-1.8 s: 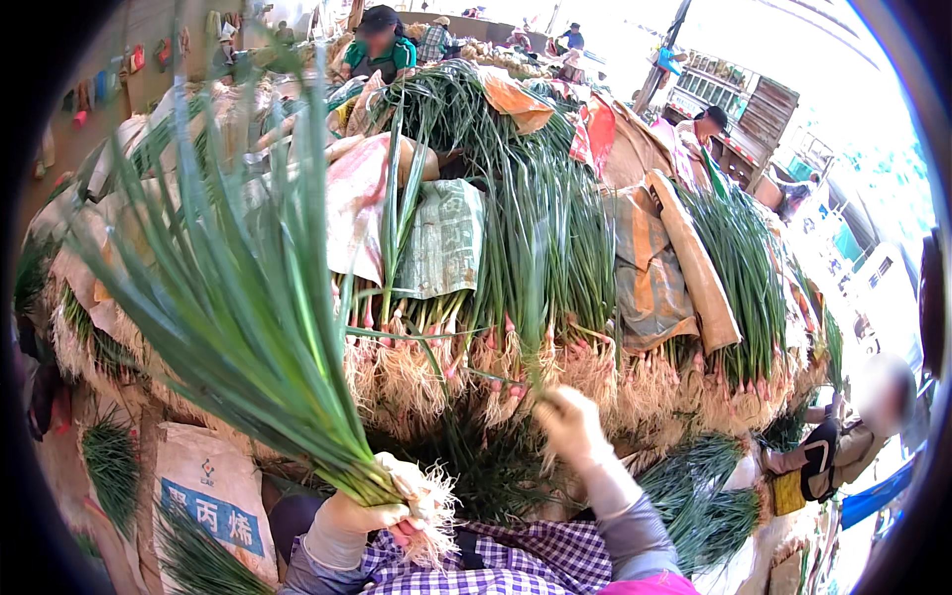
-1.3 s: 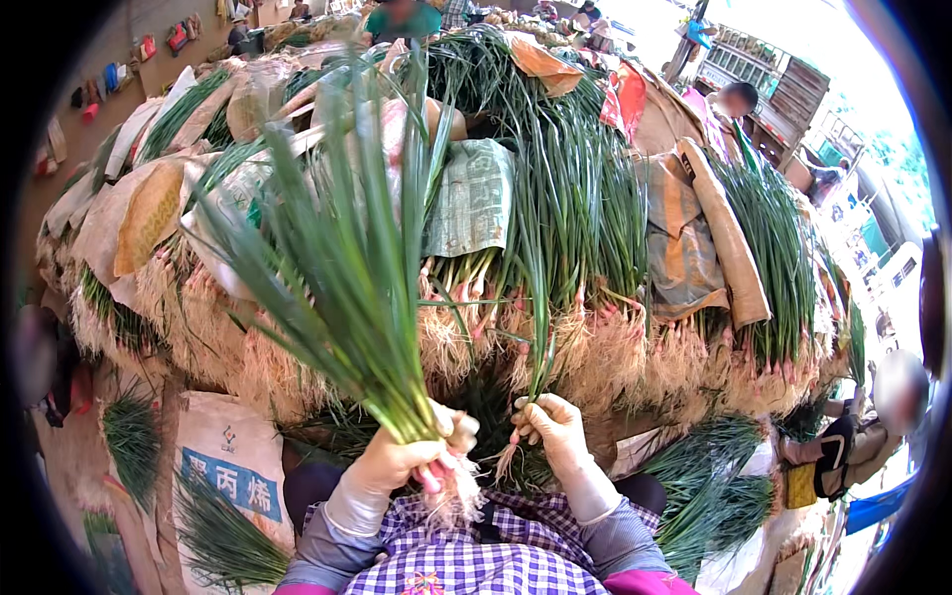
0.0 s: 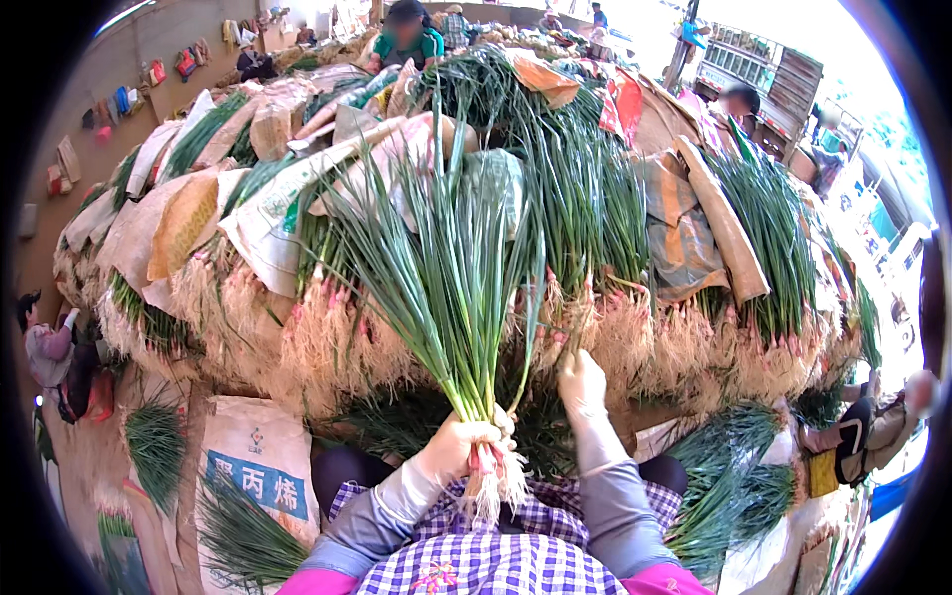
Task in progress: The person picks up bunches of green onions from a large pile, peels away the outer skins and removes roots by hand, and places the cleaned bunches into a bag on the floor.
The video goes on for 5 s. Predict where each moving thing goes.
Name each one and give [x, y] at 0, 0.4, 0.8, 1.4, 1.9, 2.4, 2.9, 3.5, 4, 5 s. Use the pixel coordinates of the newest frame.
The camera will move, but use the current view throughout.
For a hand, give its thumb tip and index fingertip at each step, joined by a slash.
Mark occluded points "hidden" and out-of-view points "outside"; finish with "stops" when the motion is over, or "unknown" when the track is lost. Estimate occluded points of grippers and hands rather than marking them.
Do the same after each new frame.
large bunch of green onions: [458, 335] [426, 338] [275, 182] [397, 286] [443, 312] [462, 314] [430, 305] [462, 310] [443, 305] [450, 313]
left hand: [493, 436]/[499, 421] [445, 459]/[461, 439] [280, 480]/[291, 495] [447, 400]/[469, 369] [497, 412]/[508, 395] [513, 403]/[517, 394] [489, 401]/[495, 375] [510, 412]/[520, 402] [495, 404]/[503, 383] [503, 403]/[511, 389]
right hand: [553, 364]/[558, 370] [593, 374]/[581, 365] [718, 488]/[725, 481] [595, 295]/[602, 288] [623, 276]/[621, 283] [534, 363]/[529, 356] [547, 352]/[553, 351] [538, 359]/[539, 358] [588, 299]/[590, 295] [520, 361]/[514, 367]

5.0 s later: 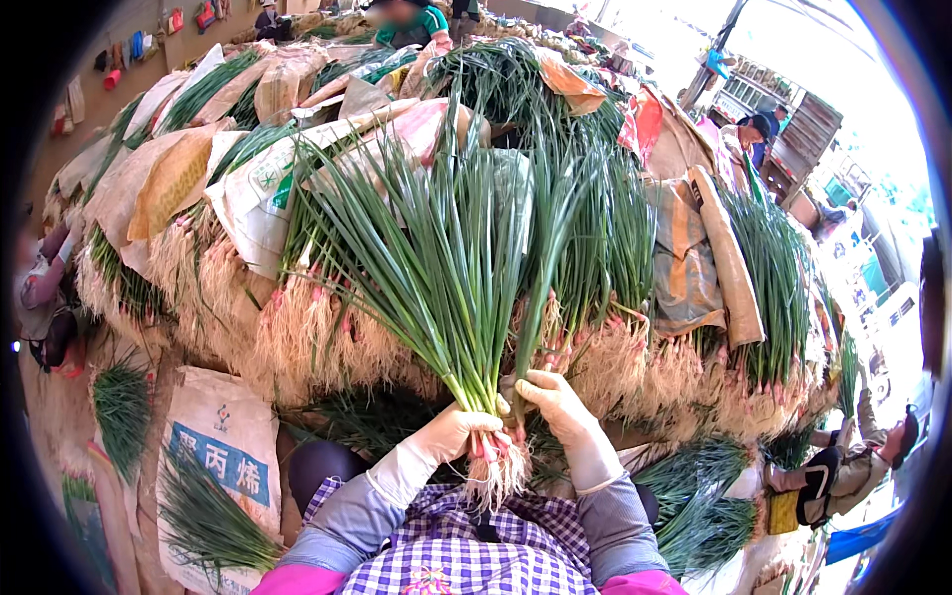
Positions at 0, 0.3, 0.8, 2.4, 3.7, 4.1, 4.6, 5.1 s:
large bunch of green onions: [454, 320] [462, 326] [450, 333] [449, 327] [457, 323] [461, 315] [466, 319] [426, 332]
left hand: [497, 423]/[506, 408] [493, 427]/[504, 409] [485, 429]/[499, 412] [479, 424]/[493, 412] [479, 433]/[498, 416] [469, 430]/[502, 397] [487, 426]/[504, 412] [456, 455]/[477, 420]
right hand: [519, 381]/[511, 385] [539, 381]/[536, 382] [503, 378]/[513, 370] [494, 383]/[498, 385] [512, 385]/[507, 394] [585, 327]/[594, 320] [507, 393]/[511, 402] [588, 326]/[600, 321]

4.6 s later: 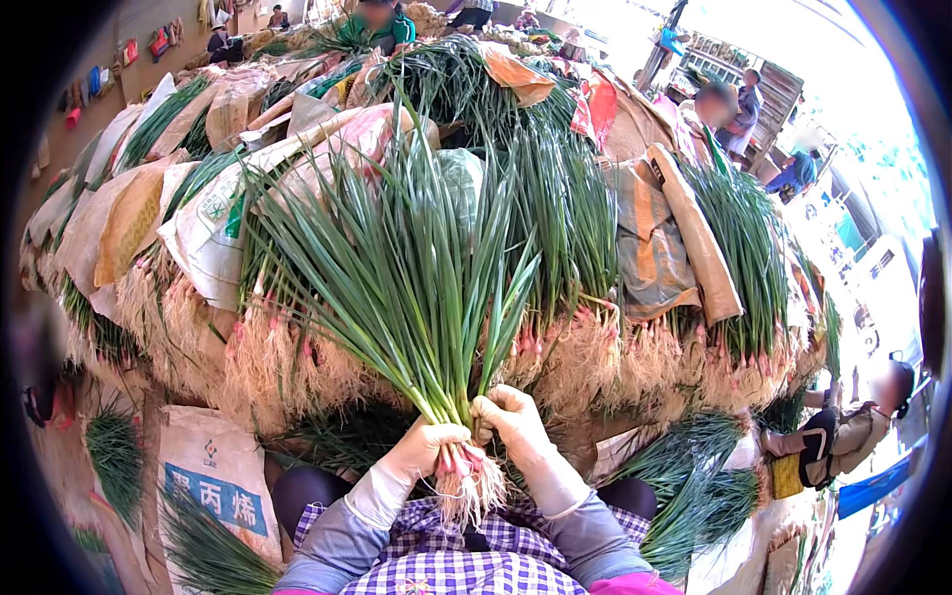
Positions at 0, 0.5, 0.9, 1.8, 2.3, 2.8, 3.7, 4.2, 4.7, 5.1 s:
large bunch of green onions: [424, 330] [377, 352] [384, 345] [412, 336] [397, 338] [377, 352] [240, 351] [369, 315] [404, 331] [406, 332]
left hand: [459, 437]/[475, 420] [423, 474]/[441, 437] [440, 447]/[455, 394] [455, 437]/[469, 419] [438, 448]/[454, 423] [420, 460]/[433, 429] [358, 479]/[359, 417] [410, 415]/[431, 367] [441, 439]/[462, 422] [428, 442]/[451, 414]
right hand: [475, 400]/[480, 409] [553, 321]/[565, 314] [545, 358]/[544, 350] [472, 396]/[471, 400] [579, 380]/[580, 376] [483, 407]/[466, 404] [676, 485]/[686, 482] [537, 301]/[550, 290] [462, 391]/[465, 394] [496, 383]/[496, 382]

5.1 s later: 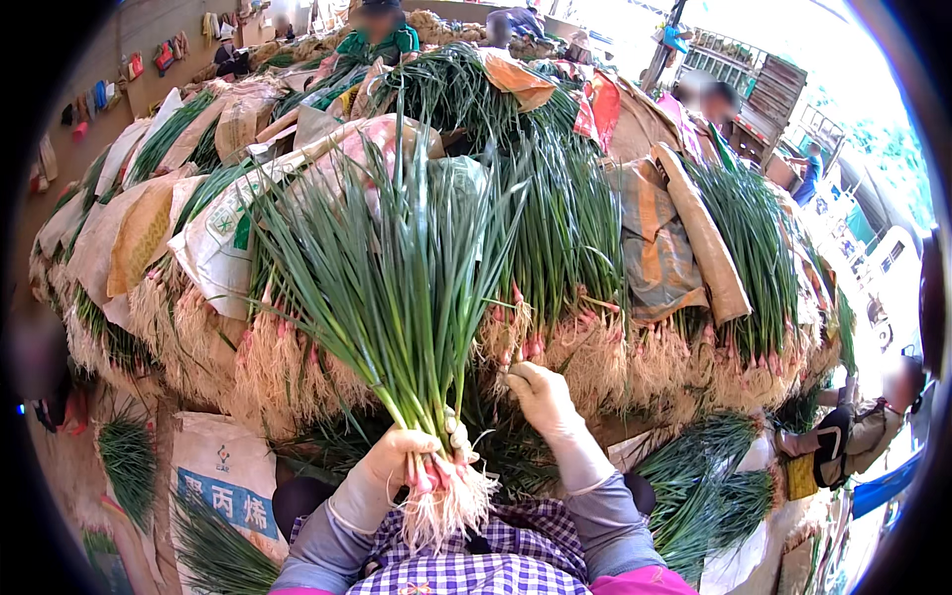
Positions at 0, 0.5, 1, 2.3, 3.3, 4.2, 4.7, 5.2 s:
left hand: [427, 447]/[451, 419] [440, 438]/[460, 413] [456, 456]/[473, 436] [460, 442]/[478, 416] [458, 449]/[480, 426] [443, 435]/[461, 397] [456, 446]/[474, 427] [429, 455]/[452, 424]
right hand: [498, 388]/[499, 387] [544, 332]/[547, 329] [481, 394]/[488, 398] [708, 495]/[712, 495] [507, 401]/[506, 408] [541, 327]/[541, 313] [485, 397]/[485, 408] [530, 329]/[540, 322]

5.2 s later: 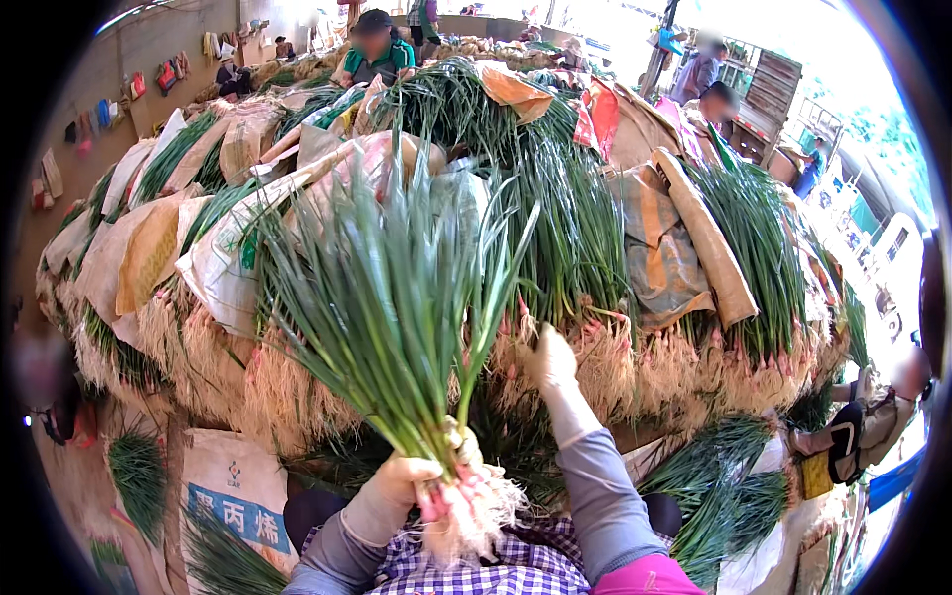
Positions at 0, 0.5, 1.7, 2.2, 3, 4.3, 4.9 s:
large bunch of green onions: [405, 364] [401, 352] [399, 355] [410, 370] [416, 418] [147, 564] [252, 574]
left hand: [434, 469]/[457, 437] [444, 448]/[472, 410] [433, 453]/[466, 409] [458, 466]/[480, 439] [471, 452]/[500, 434] [200, 565]/[196, 549] [311, 575]/[320, 576]
right hand: [533, 340]/[543, 333] [591, 327]/[596, 326] [536, 363]/[543, 357] [506, 430]/[503, 423] [579, 443]/[579, 415] [427, 432]/[418, 430] [486, 451]/[483, 447]

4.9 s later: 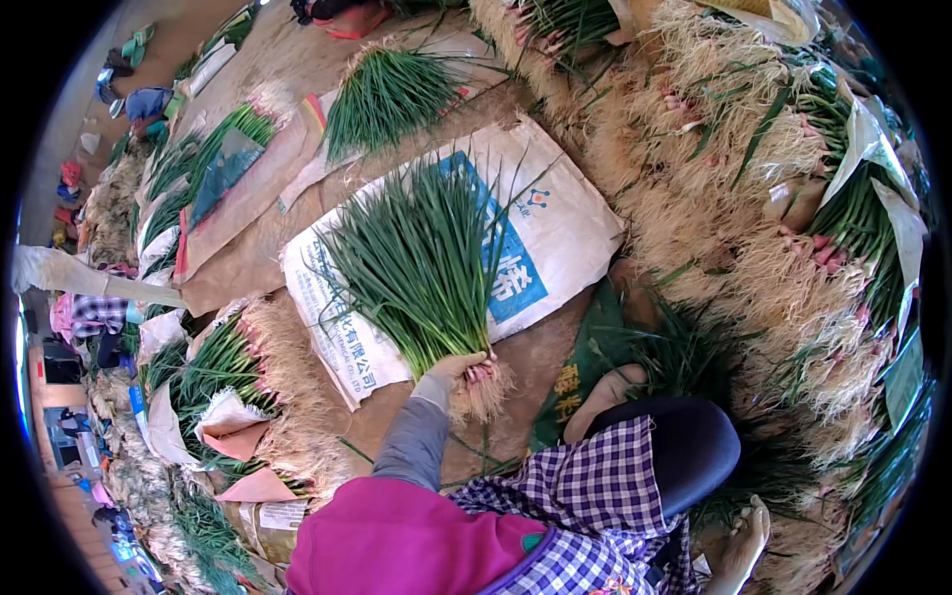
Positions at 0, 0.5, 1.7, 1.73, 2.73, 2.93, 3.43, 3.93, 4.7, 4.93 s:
large bunch of green onions: [431, 290] [431, 281] [599, 383] stops
small bunch of green onions: hidden hidden [852, 480] [848, 478] [850, 435] [854, 457] [854, 429] [866, 419] [844, 428] [861, 429]
left hand: [483, 352]/[488, 361] [492, 331]/[505, 307] [792, 493]/[792, 488] [794, 496]/[794, 491] [804, 487]/[803, 486] [819, 490]/[821, 491] [809, 480]/[808, 484] [830, 465]/[833, 466] [800, 485]/[799, 489] [816, 484]/[819, 486]
right hand: [763, 508]/[758, 496] [748, 508]/[742, 503] [819, 501]/[816, 487] [812, 495]/[810, 484] [824, 474]/[816, 475] [829, 481]/[820, 480] [828, 481]/[825, 481] [820, 468]/[819, 475] [819, 473]/[812, 476] [802, 478]/[799, 477]

